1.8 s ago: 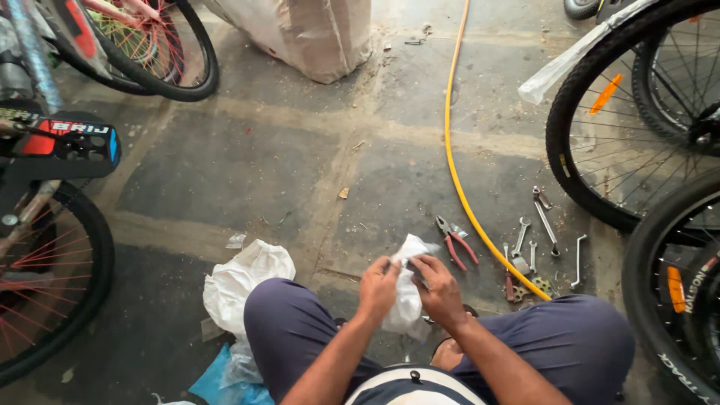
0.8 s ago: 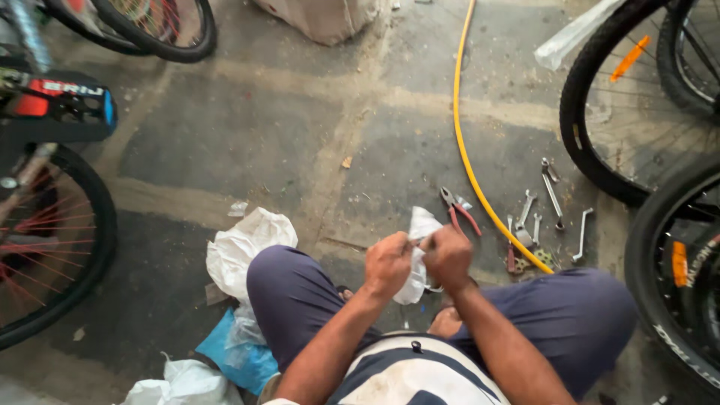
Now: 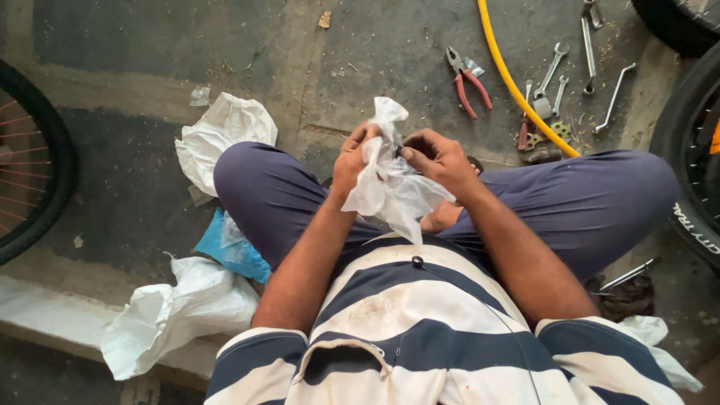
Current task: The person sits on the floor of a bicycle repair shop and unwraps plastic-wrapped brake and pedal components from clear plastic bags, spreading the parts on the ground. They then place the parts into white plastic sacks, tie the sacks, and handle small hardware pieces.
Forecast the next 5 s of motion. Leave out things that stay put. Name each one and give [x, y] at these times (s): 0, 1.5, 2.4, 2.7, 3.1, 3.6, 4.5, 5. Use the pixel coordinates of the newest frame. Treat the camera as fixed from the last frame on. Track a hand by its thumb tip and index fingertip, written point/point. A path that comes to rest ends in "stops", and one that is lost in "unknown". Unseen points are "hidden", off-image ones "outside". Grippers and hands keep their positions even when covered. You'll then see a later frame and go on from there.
thin whitish plastic wrapper: [389, 178] [388, 155] [373, 150] [382, 153] [384, 141] [374, 140] [374, 119] [388, 109]
black brake lever with silver adjuster: [403, 152] [422, 142] [401, 129] [403, 118] [402, 121] [417, 113] [493, 95] [482, 133]
left hand: [371, 130]/[381, 128] [408, 129]/[394, 107] [383, 117]/[382, 113] [388, 123]/[390, 117] [379, 105]/[373, 107] [366, 94]/[356, 95] [372, 95]/[356, 98] [363, 89]/[357, 89]
right hand: [405, 153]/[404, 142] [424, 135]/[424, 133] [412, 133]/[413, 131] [412, 126]/[416, 126] [409, 130]/[413, 130] [446, 114]/[442, 108] [483, 80]/[494, 75] [392, 151]/[395, 89]

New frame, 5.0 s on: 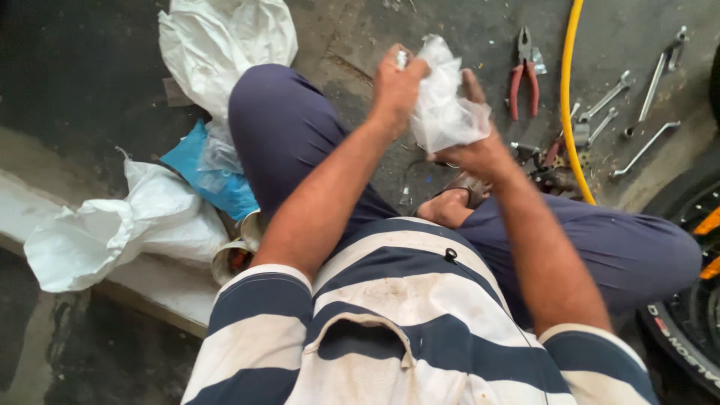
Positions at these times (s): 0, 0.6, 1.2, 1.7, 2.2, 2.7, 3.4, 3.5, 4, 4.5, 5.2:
thin whitish plastic wrapper: [444, 99] [459, 96] [513, 135] [501, 141] [476, 128] [475, 126] [533, 104] [548, 99] [562, 127] [627, 114] [550, 116]
large clear plastic outer bag: [219, 155] [219, 155] [261, 127] [248, 114] outside [435, 117] [470, 112] [471, 109] [499, 104] [499, 90] [492, 84]
left hand: [424, 63]/[416, 59] [452, 98]/[426, 38] [256, 132]/[199, 105] [246, 138]/[212, 113] outside [441, 97]/[432, 100] [455, 73]/[456, 60] [457, 67]/[457, 60] [464, 41]/[463, 54] outside [431, 53]/[395, 12]
right hand: [433, 150]/[463, 80] [435, 108]/[437, 96] [485, 137]/[499, 127] [466, 150]/[472, 135] [442, 149]/[446, 91] [451, 131]/[457, 123] [496, 123]/[506, 107] [513, 114]/[528, 86] [549, 96]/[551, 85] [630, 88]/[637, 62] [521, 114]/[525, 87]

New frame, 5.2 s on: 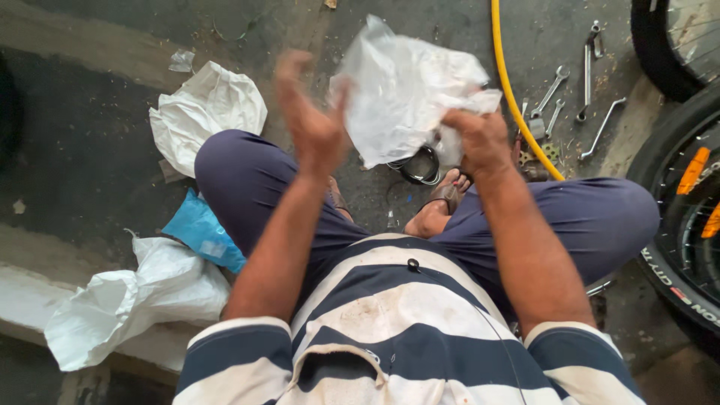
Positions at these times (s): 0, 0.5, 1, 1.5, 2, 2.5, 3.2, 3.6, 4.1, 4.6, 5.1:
thin whitish plastic wrapper: [472, 113] [466, 135] hidden hidden hidden hidden hidden hidden hidden hidden hidden
large clear plastic outer bag: [403, 96] [395, 126] [443, 149] [423, 186] [378, 187] [379, 189] [379, 198] stops
clear plastic bag for shifter lever: hidden [351, 93] [351, 93] [351, 93] [364, 82] [364, 80] [429, 113] [418, 123] [409, 149] [369, 156] [374, 154]
black brake lever with gear shifter: hidden [354, 95] [354, 95] [354, 95] [366, 85] [366, 84] [429, 118] [416, 133] [407, 149] [372, 161] [371, 161]
left hand: [349, 84]/[311, 60] [368, 119]/[368, 111] [442, 215]/[446, 195] [395, 189]/[394, 185] [364, 94]/[343, 91] [353, 95]/[345, 101] [393, 114]/[387, 109] [394, 106]/[402, 108] [404, 103]/[406, 107] [373, 148]/[358, 130] [356, 134]/[353, 133]
right hand: [447, 117]/[445, 94] [450, 129]/[443, 116] [418, 147]/[416, 134] [425, 219]/[429, 214] [377, 196]/[387, 190] [383, 182]/[386, 176] [443, 108]/[432, 96] [435, 119]/[424, 119] [429, 116]/[434, 111] [443, 112]/[445, 111] [399, 155]/[405, 145]

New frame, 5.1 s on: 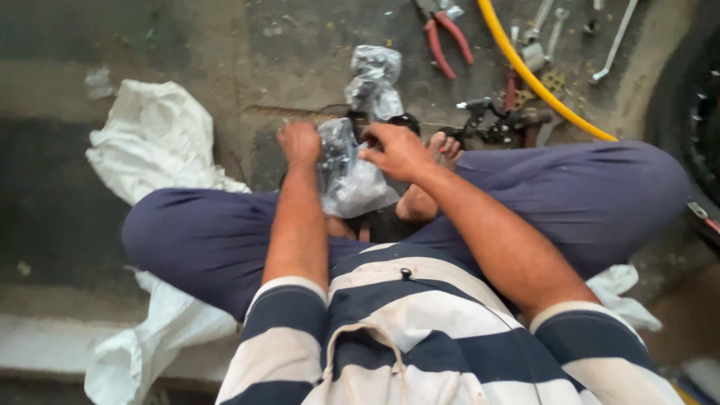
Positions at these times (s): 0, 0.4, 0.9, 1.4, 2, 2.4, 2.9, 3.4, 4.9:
clear plastic bag for shifter lever: [336, 146] [352, 113] [377, 133] [389, 144] [347, 152] [350, 153] [324, 142] [314, 145] [311, 135]
black brake lever with gear shifter: [335, 155] [368, 135] [374, 146] [381, 158] [371, 159] [365, 160] [380, 133] [403, 137] [402, 142]
left hand: [313, 123]/[311, 121] [340, 102]/[332, 98] [375, 138]/[374, 139] [379, 157]/[360, 140] [364, 162]/[366, 142] [351, 150]/[330, 141] [264, 122]/[260, 130] [288, 115]/[285, 117] [327, 131]/[306, 115]
right hand: [359, 152]/[364, 136] [369, 127]/[369, 117] [369, 151]/[371, 147] [425, 115]/[432, 116] [368, 166]/[366, 151] [374, 168]/[374, 159] [403, 126]/[401, 121] [428, 116]/[437, 107] [362, 98]/[374, 99]

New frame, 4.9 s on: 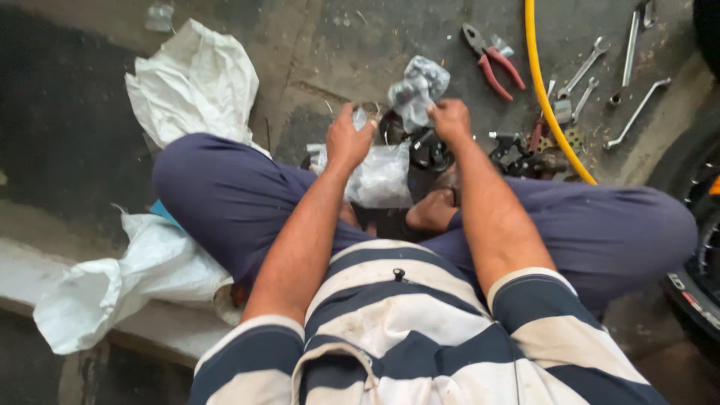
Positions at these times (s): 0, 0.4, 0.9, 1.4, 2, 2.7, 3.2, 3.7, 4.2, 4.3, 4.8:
clear plastic bag for shifter lever: [359, 118] [391, 115] [392, 128] hidden hidden hidden hidden hidden hidden hidden hidden
clear plastic bag for front derailleur: [411, 104] [429, 117] [422, 142] [412, 140] [462, 126] [423, 105] [420, 103] [400, 95] [362, 144] [366, 158] [365, 160]
black and silver front derailleur: [412, 104] [431, 118] [458, 134] [465, 130] [474, 125] [461, 125] [481, 109] [519, 88] [712, 268] [649, 271] [564, 276]
left hand: [376, 117]/[359, 99] [416, 121]/[407, 94] [404, 124]/[390, 130] [417, 144]/[404, 145] [469, 183]/[466, 169] [365, 97]/[370, 102] [371, 100]/[371, 103] [374, 106]/[376, 95] [352, 113]/[376, 113] [365, 115]/[384, 123] [383, 126]/[377, 117]
right hand: [415, 98]/[423, 104] [427, 88]/[432, 105] [434, 139]/[451, 131] [412, 160]/[406, 140] [449, 125]/[466, 97] [447, 129]/[456, 117] [483, 99]/[482, 109] [546, 83]/[535, 92] outside [667, 280]/[682, 285] [564, 270]/[575, 280]

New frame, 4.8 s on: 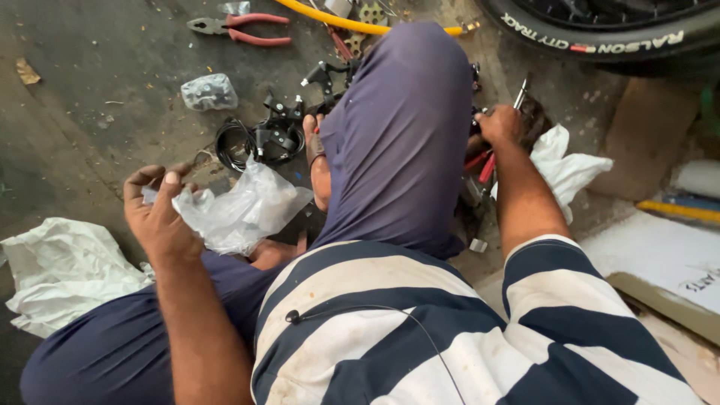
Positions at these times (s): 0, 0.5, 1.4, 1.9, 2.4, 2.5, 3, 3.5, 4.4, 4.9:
clear plastic bag for front derailleur: [197, 208] [139, 226] [132, 182] [119, 175] [108, 165] [132, 188] [167, 213] [170, 221] [177, 240] [153, 255]
small plastic-wrapped bicycle part: [209, 92] [209, 92] [209, 92] [187, 80] [134, 139] [137, 150] [160, 178] [186, 133] [175, 166] [168, 168]
left hand: [168, 174]/[157, 173] [76, 176]/[83, 179] [104, 133]/[115, 134] [101, 139]/[114, 143] [112, 143]/[105, 131] [96, 147]/[94, 139] [138, 165]/[143, 167] [231, 182]/[165, 156] [143, 184]/[129, 186] [84, 197]/[97, 182]
right hand: [471, 111]/[488, 109] [470, 65]/[473, 56] outside [201, 96]/[173, 66] [117, 99]/[121, 134] [133, 98]/[131, 138] [184, 182]/[163, 162] [197, 91]/[182, 92] [224, 66]/[148, 121] [205, 89]/[155, 116]

